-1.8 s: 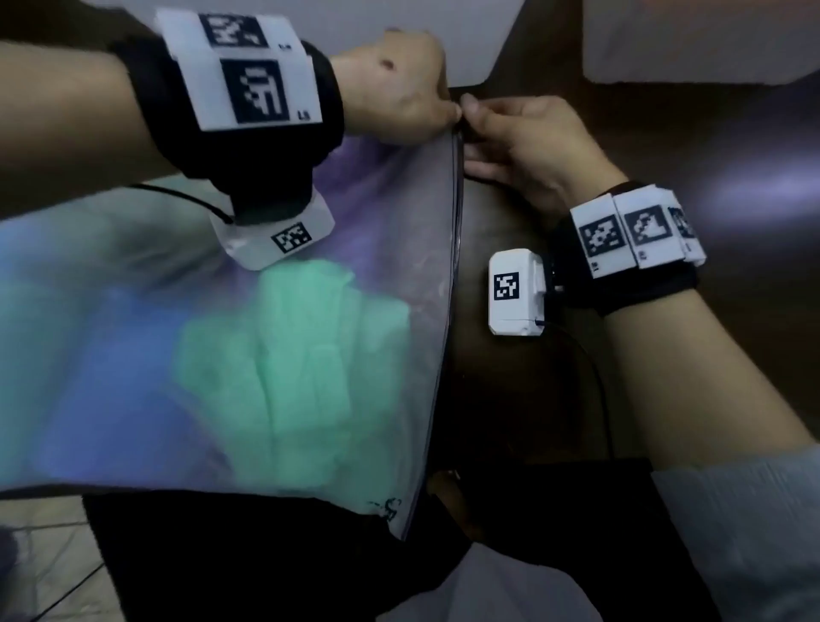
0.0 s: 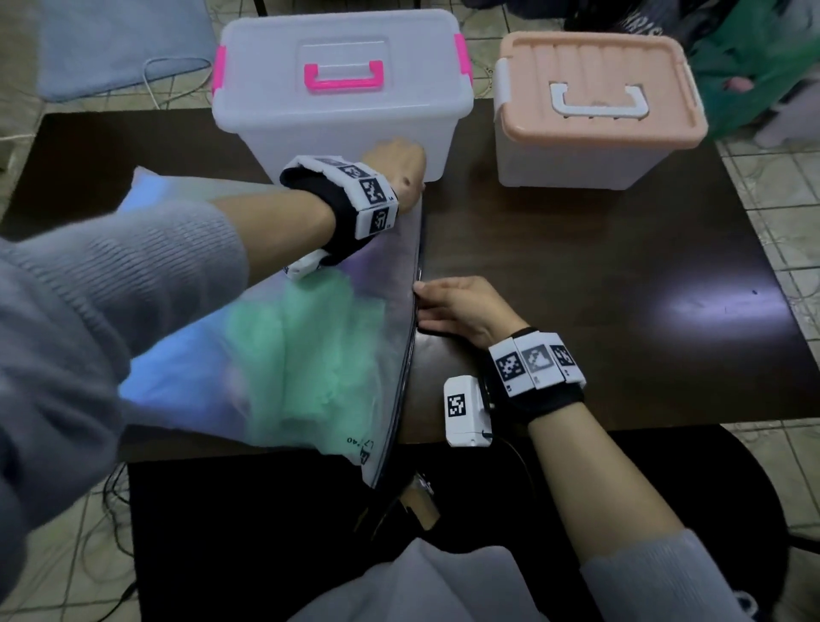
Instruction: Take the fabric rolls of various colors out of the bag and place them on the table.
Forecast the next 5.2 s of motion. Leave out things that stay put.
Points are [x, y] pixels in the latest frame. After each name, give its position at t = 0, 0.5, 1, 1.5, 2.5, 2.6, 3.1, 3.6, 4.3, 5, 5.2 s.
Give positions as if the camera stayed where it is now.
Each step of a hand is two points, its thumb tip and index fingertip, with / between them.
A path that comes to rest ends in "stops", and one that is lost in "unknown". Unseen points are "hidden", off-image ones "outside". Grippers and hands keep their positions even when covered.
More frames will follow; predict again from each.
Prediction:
translucent zipper bag: [269, 321] [269, 336] [265, 341] [229, 322] [329, 307] [330, 303] [331, 303] [332, 303] [332, 308] [327, 311] [325, 312]
brown fabric roll: hidden hidden hidden [393, 269] [475, 250] [472, 246] [506, 264] [679, 226] [708, 225] [721, 261] [721, 261]
right hand: [412, 284]/[412, 291] [408, 320]/[417, 327] [391, 449]/[397, 453] [415, 311]/[413, 316] [495, 222]/[506, 213] [471, 214]/[487, 211] [475, 228]/[472, 258] [650, 213]/[689, 221] [693, 271]/[686, 214] [483, 252]/[482, 273] [464, 290]/[456, 322]

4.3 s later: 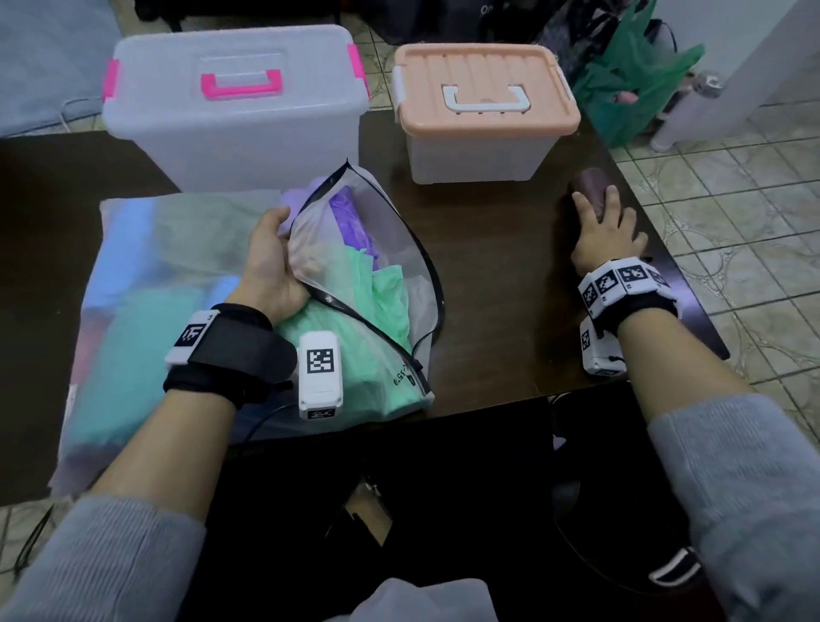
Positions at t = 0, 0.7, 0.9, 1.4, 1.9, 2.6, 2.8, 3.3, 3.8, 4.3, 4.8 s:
translucent zipper bag: [243, 305] [238, 307] [232, 304] [232, 309] [237, 313] [232, 315] [232, 311] [235, 312] [236, 315] [233, 318] [237, 323]
brown fabric roll: [593, 199] [602, 229] stops
crumpled mint green fabric roll: hidden hidden [343, 306] [326, 340] [310, 357] [297, 365] [227, 390] [250, 359] [216, 401] [237, 356] [527, 275]
left hand: [298, 207]/[338, 204] [299, 207]/[341, 213] [312, 203]/[363, 230] [321, 213]/[336, 236] [309, 239]/[346, 241] [312, 236]/[349, 242] [311, 229]/[348, 234] [306, 242]/[336, 254] [298, 251]/[328, 257] [294, 249]/[344, 259] [300, 249]/[335, 251]
right hand: [593, 244]/[579, 195] [391, 237]/[397, 260] [378, 275]/[375, 309] [365, 311]/[366, 318] [368, 302]/[367, 298] [382, 302]/[380, 302] [369, 259]/[366, 271] [359, 231]/[395, 237] [346, 248]/[343, 250] [302, 259]/[327, 260] [524, 170]/[530, 175]

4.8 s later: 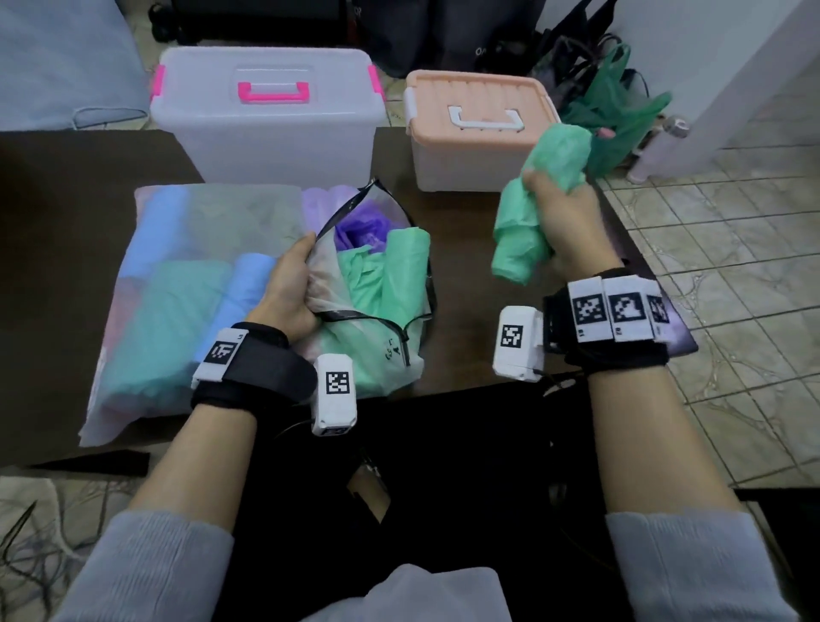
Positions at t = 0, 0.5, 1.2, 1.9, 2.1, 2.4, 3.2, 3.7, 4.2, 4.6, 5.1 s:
crumpled mint green fabric roll: [538, 199] [610, 284] [615, 287] [625, 291] stops
mint green fabric roll with loose tail: [404, 276] [404, 276] [404, 276] [394, 258] [425, 231] [518, 237] [574, 282] [568, 285] [555, 292] stops
left hand: [321, 234]/[352, 238] [327, 234]/[365, 243] [332, 219]/[365, 226] [329, 227]/[348, 246] [329, 230]/[346, 241] [338, 226]/[350, 243] [332, 230]/[340, 247] [332, 233]/[341, 249] [331, 233]/[335, 255] [330, 241]/[335, 260] [323, 239]/[340, 256]
right hand: [521, 170]/[526, 177] [586, 302]/[632, 293] [582, 266]/[651, 257] [372, 260]/[395, 249] [410, 214]/[421, 207] [497, 211]/[511, 212] [566, 283]/[596, 267] [557, 277]/[598, 260] [545, 238]/[580, 226] [372, 286]/[369, 281] [348, 283]/[351, 305]

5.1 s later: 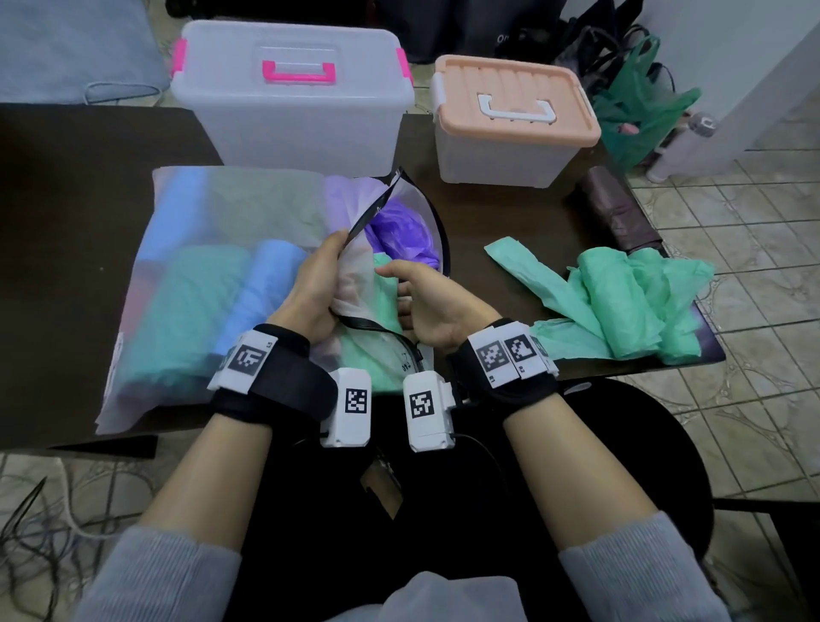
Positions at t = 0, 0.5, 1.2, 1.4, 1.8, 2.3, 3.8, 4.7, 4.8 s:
mint green fabric roll: [377, 314] [456, 250] [586, 259] [573, 277] [575, 283] [558, 282] stops
crumpled purple fabric roll: [402, 232] [402, 232] [402, 232] [402, 232] [402, 232] [373, 228] [606, 179] [576, 208] [582, 204]
left hand: [347, 229]/[364, 247] [345, 225]/[364, 242] [352, 228]/[365, 244] [352, 229]/[366, 246] [347, 202]/[358, 219] [298, 160]/[302, 186] [305, 172]/[306, 196] stops
right hand: [371, 276]/[374, 299] [463, 203]/[446, 216] [556, 249]/[600, 241] [532, 262]/[590, 240] [535, 243]/[570, 227] [381, 220]/[398, 211] [591, 204]/[635, 184] [589, 212]/[598, 203] [562, 174]/[556, 176]

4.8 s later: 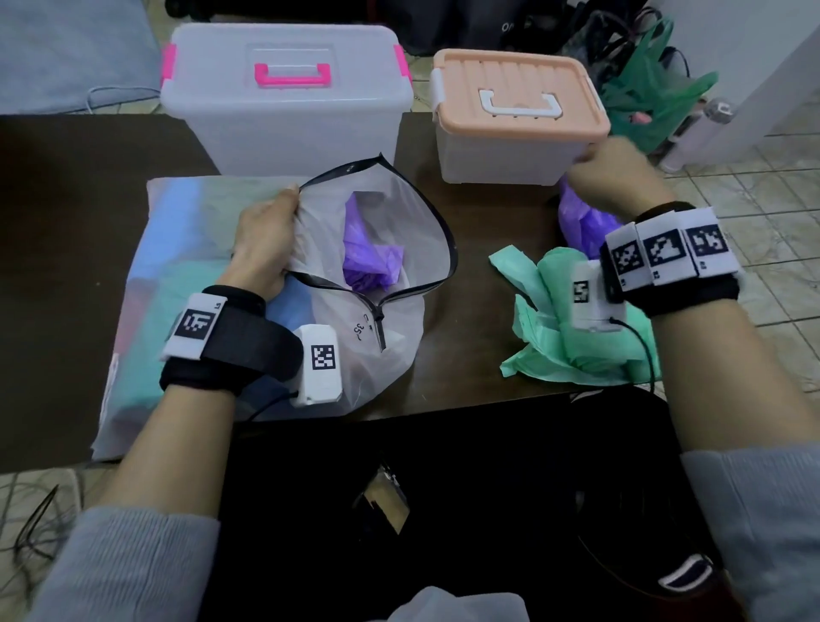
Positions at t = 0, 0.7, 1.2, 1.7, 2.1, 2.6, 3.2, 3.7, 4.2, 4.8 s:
translucent zipper bag: [272, 292] [264, 292] [263, 289] [265, 292] [267, 293] [265, 294] [269, 297] [292, 298] [313, 297] [330, 289]
smooth purple fabric roll: [368, 250] [365, 243] [361, 243] [468, 213] [546, 168] [537, 216] stops
left hand: [297, 185]/[303, 211] [293, 184]/[299, 209] [291, 184]/[299, 209] [293, 183]/[298, 206] [291, 183]/[296, 211] [291, 183]/[294, 208] [305, 185]/[304, 221] [232, 213]/[193, 198] [198, 272]/[169, 273] [189, 262]/[165, 264]
right hand: [572, 175]/[565, 176] [358, 192]/[371, 228] [341, 211]/[321, 238] [476, 200]/[465, 213] [537, 190]/[568, 167] [539, 224]/[565, 197] [530, 252]/[557, 215] [532, 255]/[552, 219] stops

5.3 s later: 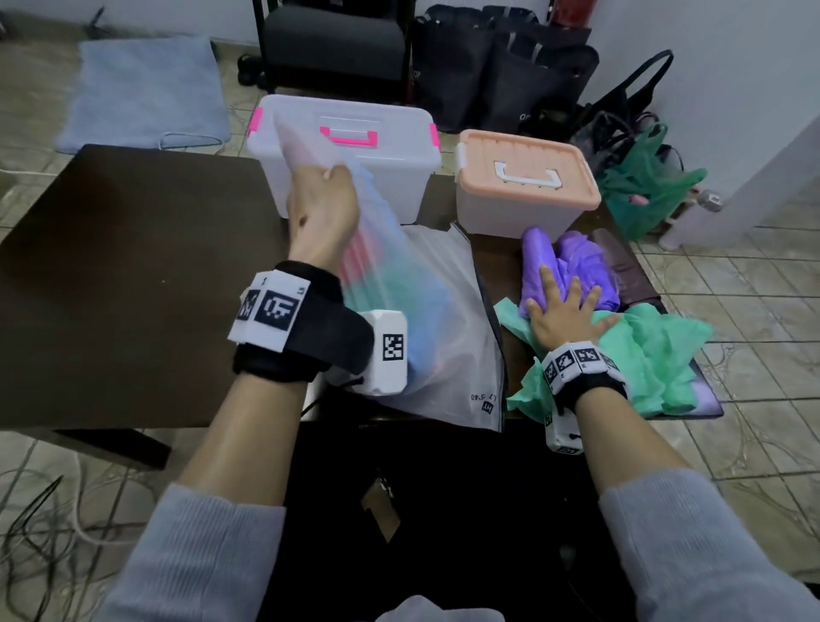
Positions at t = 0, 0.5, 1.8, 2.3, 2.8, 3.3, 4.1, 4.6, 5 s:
translucent zipper bag: [391, 289] [451, 236] [336, 300] [305, 294] [306, 293] [290, 292] [292, 299] stops
olive green fabric roll: hidden hidden [466, 265] [466, 265] [466, 265] [448, 254] [497, 258] [502, 273] [502, 273]
blue fabric roll: [420, 314] [505, 335] [443, 328] [443, 328] [443, 328] [443, 328] [443, 328] [443, 328] [426, 313]
left hand: [338, 166]/[355, 195] [426, 35]/[405, 58] [180, 201]/[173, 210] [458, 189]/[433, 214] [426, 258]/[438, 265] [388, 232]/[398, 242] [388, 243]/[395, 260] [383, 242]/[391, 262] [383, 242]/[386, 263]
right hand: [529, 298]/[547, 268] [542, 307]/[549, 265] [527, 295]/[547, 268] [529, 289]/[548, 268] [544, 273]/[544, 272] [450, 267]/[458, 251] [489, 266]/[516, 251] [457, 284]/[454, 310] [417, 306]/[432, 308]

